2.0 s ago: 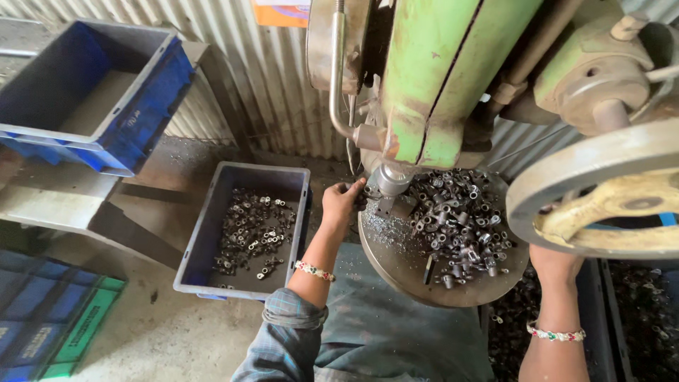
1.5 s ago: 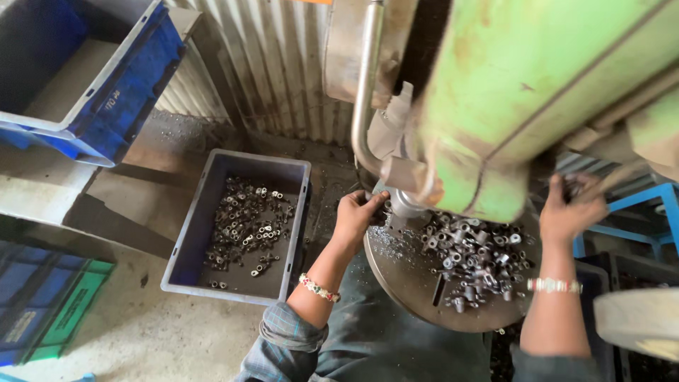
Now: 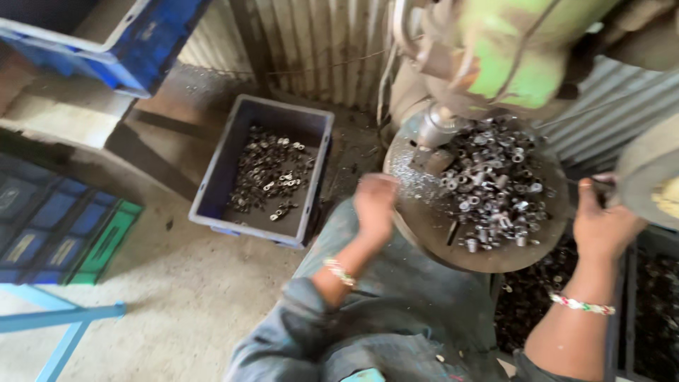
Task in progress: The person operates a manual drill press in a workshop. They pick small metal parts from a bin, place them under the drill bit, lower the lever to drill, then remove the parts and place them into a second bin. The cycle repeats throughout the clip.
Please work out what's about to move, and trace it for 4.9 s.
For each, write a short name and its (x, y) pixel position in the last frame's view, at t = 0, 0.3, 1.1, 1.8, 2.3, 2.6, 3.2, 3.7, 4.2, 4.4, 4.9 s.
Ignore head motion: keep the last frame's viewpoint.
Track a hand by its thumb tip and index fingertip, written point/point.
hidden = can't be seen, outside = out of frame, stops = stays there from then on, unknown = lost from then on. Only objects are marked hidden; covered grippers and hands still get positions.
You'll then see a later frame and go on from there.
drill press feed lever: (605, 191) (631, 183) outside (673, 167) (660, 122) (657, 144) (628, 103) outside (667, 127) (661, 126) (660, 160)
small metal part: hidden hidden (418, 180) (416, 152) (416, 152) (414, 149) (409, 151) (405, 144) (390, 146) (395, 146) (405, 149)
left hand: (385, 179)/(386, 180) (460, 194)/(445, 173) (421, 206)/(427, 194) (409, 155)/(411, 144) (412, 150)/(413, 150) (412, 148)/(412, 147) (408, 151)/(409, 151) (392, 137)/(394, 133) (384, 138)/(384, 149) (392, 133)/(388, 146) (401, 140)/(393, 150)
right hand: (582, 186)/(598, 189) (588, 185)/(603, 186) (588, 184)/(604, 189) (593, 189)/(608, 191) (648, 95)/(637, 94) (608, 136)/(602, 149) (639, 43)/(625, 62) (589, 210)/(612, 195) (574, 196)/(609, 179) (571, 203)/(606, 185) (578, 193)/(598, 191)

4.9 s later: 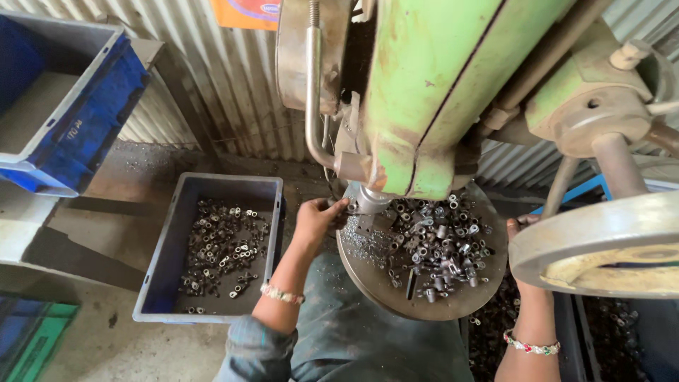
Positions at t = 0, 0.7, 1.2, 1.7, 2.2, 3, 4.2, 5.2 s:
drill press feed lever: (560, 188) (529, 139) (574, 166) (537, 217) (563, 160) (559, 180) (538, 141) (550, 184)
left hand: (346, 200)/(340, 209) (358, 198)/(355, 205) (335, 207)/(336, 217) (371, 261)/(364, 258) (403, 275)/(385, 258) (345, 211)/(346, 204) (353, 204)/(354, 201) (346, 200)/(345, 211)
right hand: (508, 224)/(523, 220) (504, 113)/(510, 123) (513, 227)/(533, 228) (510, 216)/(520, 223) (503, 208)/(515, 215) (509, 210)/(526, 212) (506, 138)/(513, 145) (519, 222)/(522, 211)

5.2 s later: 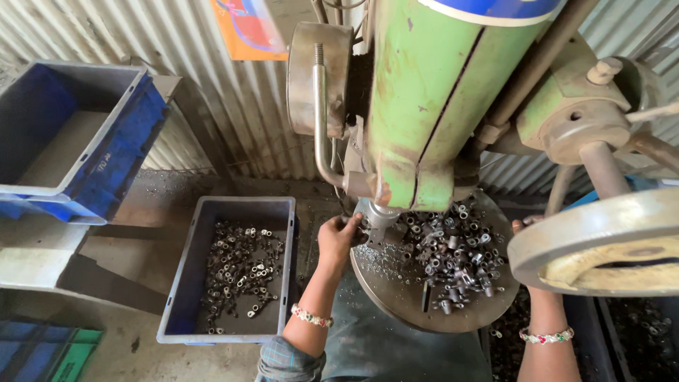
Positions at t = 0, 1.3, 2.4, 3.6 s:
drill press feed lever: (559, 191) (572, 157) (569, 175) (549, 171)
left hand: (357, 216)/(356, 227) (351, 255)/(353, 247) (354, 222)/(359, 227) (365, 212)/(365, 218)
right hand: (531, 231)/(534, 219) (520, 223)/(544, 214) (516, 223)/(531, 224) (505, 172)/(510, 173)

